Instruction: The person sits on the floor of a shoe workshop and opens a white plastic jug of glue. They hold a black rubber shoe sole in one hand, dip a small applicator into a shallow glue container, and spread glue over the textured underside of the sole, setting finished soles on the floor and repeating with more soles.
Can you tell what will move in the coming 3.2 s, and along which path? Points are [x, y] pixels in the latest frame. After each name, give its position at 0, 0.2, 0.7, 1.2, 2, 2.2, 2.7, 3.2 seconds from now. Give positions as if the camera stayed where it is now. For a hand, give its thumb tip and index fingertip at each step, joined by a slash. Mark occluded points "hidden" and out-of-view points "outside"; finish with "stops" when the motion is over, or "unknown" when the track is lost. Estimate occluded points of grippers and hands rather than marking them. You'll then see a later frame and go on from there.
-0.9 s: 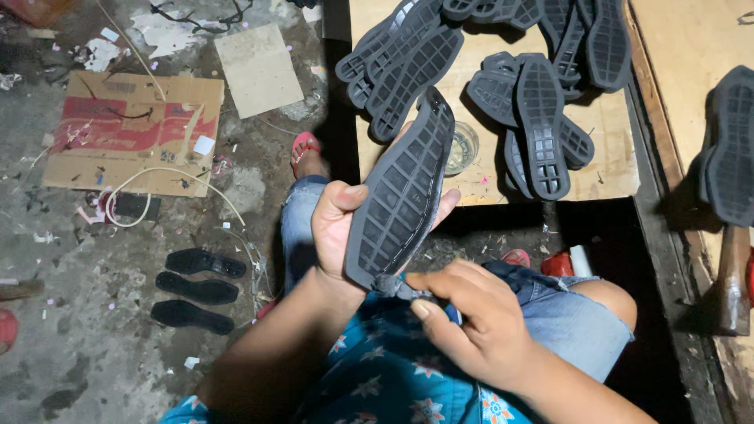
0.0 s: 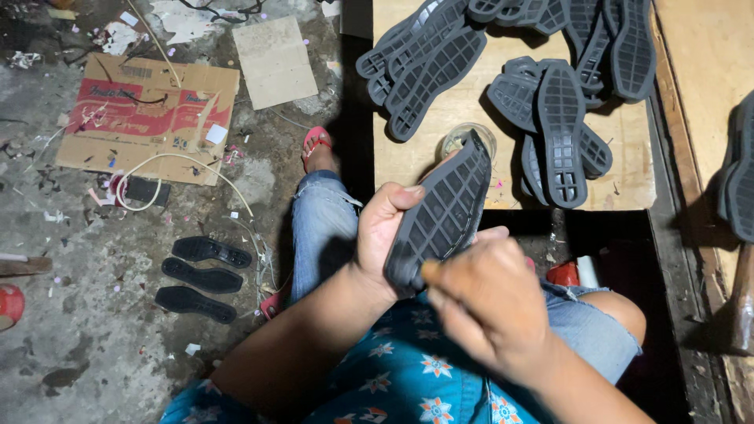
black rubber shoe sole: [443, 210] [443, 210] [444, 217] [416, 215] [421, 248] [422, 240] [420, 256] [419, 265]
small cloth-tipped glue applicator: [426, 278] [433, 268] [447, 225] [505, 218] [454, 222] [420, 269] [467, 232] [451, 241]
left hand: [413, 191]/[464, 161] [413, 193]/[465, 157] [385, 177]/[463, 156] [296, 201]/[425, 146] [366, 178]/[452, 166] [364, 183]/[446, 167] [384, 204]/[451, 192] [385, 202]/[464, 198]
right hand: [427, 292]/[427, 265] [434, 292]/[435, 263] [442, 255]/[447, 228] [529, 230]/[517, 198] [447, 240]/[455, 224] [426, 271]/[436, 251] [459, 253]/[465, 232] [457, 251]/[464, 233]

